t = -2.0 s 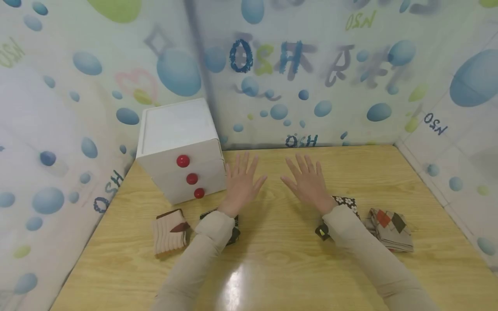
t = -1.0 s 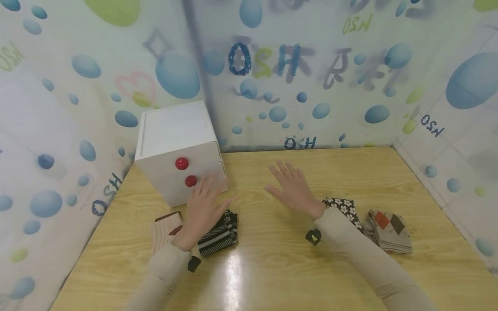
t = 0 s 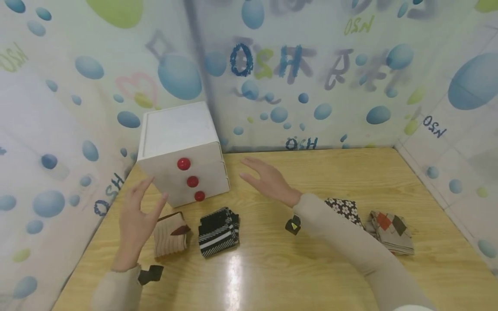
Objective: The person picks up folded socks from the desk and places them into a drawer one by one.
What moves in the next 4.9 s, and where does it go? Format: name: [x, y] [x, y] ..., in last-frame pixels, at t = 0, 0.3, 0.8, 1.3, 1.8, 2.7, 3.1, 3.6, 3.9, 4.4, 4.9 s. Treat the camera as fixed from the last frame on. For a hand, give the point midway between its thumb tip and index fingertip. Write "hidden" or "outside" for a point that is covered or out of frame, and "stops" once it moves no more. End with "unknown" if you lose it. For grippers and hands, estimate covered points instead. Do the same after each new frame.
white three-drawer cabinet with red knobs: [182, 153] [182, 153] [182, 153] [182, 153] [183, 152] [184, 152] [184, 152] [187, 153] [189, 154] [205, 152] [219, 151]
white drawer with red knob: [183, 162] [183, 162] [183, 162] [183, 162] [183, 161] [185, 161] [185, 161] [189, 161] [191, 163] [207, 161] [221, 160]
left hand: [155, 187] [137, 175] [138, 160] [142, 156] [144, 153] [148, 154] [148, 154] [151, 156] [155, 157] [172, 154] [188, 151]
right hand: [236, 167] [223, 158] [208, 143] [206, 138] [207, 138] [207, 141] [207, 141] [210, 142] [213, 143] [230, 144] [245, 143]

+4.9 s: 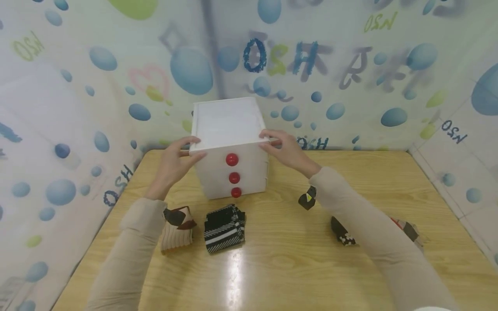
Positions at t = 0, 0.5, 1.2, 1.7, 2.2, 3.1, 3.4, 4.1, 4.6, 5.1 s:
white three-drawer cabinet with red knobs: [230, 148] [245, 147] [260, 147] [273, 145] [279, 145] stops
white drawer with red knob: [231, 157] [246, 156] [261, 155] [274, 154] [280, 153] stops
left hand: [198, 147] [214, 144] [229, 143] [244, 141] [250, 141] stops
right hand: [256, 141] [270, 141] [287, 142] [301, 142] [308, 142] [308, 141] [308, 141] [309, 141] [308, 136] [306, 135]

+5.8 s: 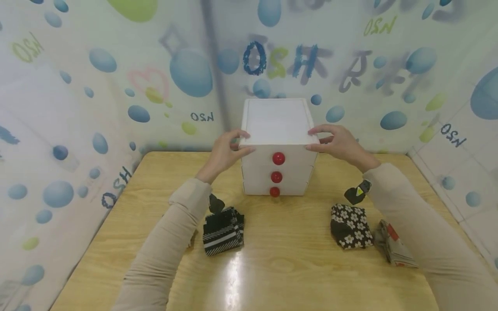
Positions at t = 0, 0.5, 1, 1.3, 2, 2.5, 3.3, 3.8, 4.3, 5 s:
left hand: [248, 143] [248, 142] [248, 142] [248, 143] [247, 139] [257, 148] [271, 165] [273, 161] [278, 159] [278, 159]

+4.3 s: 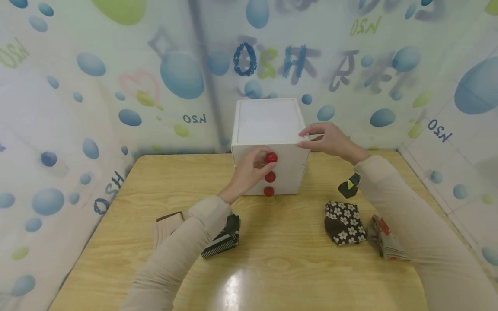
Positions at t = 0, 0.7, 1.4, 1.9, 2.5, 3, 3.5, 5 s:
white drawer with red knob: [271, 155] [271, 156] [271, 157] [271, 158] [272, 162] [272, 165] [274, 169] [276, 179]
left hand: [270, 158] [270, 159] [270, 160] [270, 161] [271, 170] [272, 178] [274, 187] [276, 213]

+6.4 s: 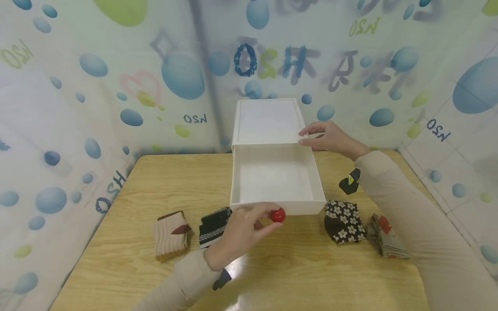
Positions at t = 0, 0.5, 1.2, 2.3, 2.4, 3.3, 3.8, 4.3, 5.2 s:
left hand: [277, 218] [272, 218] [224, 217] [169, 206] [167, 206] [153, 215] [156, 223] stops

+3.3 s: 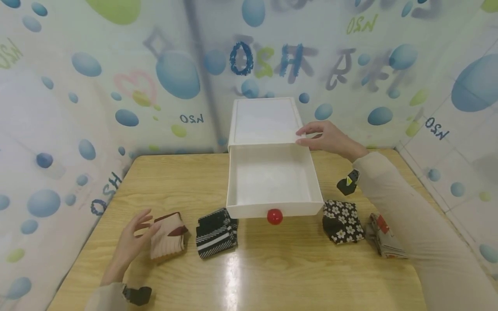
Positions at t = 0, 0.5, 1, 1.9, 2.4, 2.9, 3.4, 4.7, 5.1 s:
folded beige and maroon socks: [169, 237] [169, 237] [166, 237] [167, 237] [167, 238] [167, 238] [168, 238] [166, 214] [170, 206]
left hand: [149, 217] [152, 225] [153, 225] [154, 224] [154, 228] [156, 228] [154, 225] [150, 202] [151, 193]

